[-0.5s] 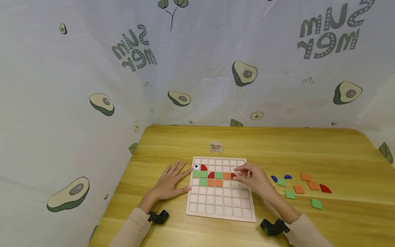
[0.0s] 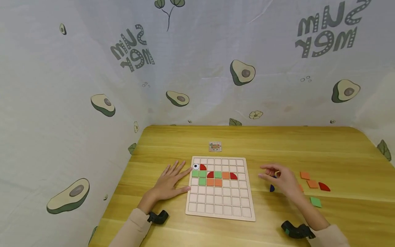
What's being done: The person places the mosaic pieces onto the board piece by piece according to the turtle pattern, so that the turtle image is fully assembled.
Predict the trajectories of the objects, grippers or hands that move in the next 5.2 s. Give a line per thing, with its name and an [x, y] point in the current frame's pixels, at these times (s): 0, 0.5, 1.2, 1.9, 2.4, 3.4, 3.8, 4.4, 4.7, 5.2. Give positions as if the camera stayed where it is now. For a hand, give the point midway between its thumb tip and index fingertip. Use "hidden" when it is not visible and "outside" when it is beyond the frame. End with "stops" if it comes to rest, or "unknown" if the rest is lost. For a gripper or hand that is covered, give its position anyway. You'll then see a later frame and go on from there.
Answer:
green square tile: [280, 181] [280, 181] [280, 182] [279, 178] [279, 176] [246, 181] [232, 180] [228, 182] stops
right hand: [268, 173] [285, 179] [288, 185] [288, 181] [287, 179] [254, 183] [239, 183] [235, 184] stops

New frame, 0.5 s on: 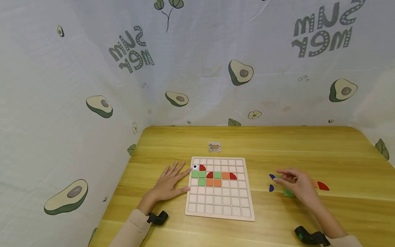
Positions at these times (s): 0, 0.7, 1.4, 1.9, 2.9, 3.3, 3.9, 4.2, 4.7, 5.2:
green square tile: [279, 178] [279, 181] [278, 178] [278, 176] [245, 180] [232, 180] [228, 182] stops
right hand: [284, 178] [288, 184] [288, 181] [287, 178] [253, 182] [239, 183] [234, 184] [235, 184] [235, 184] [253, 180]

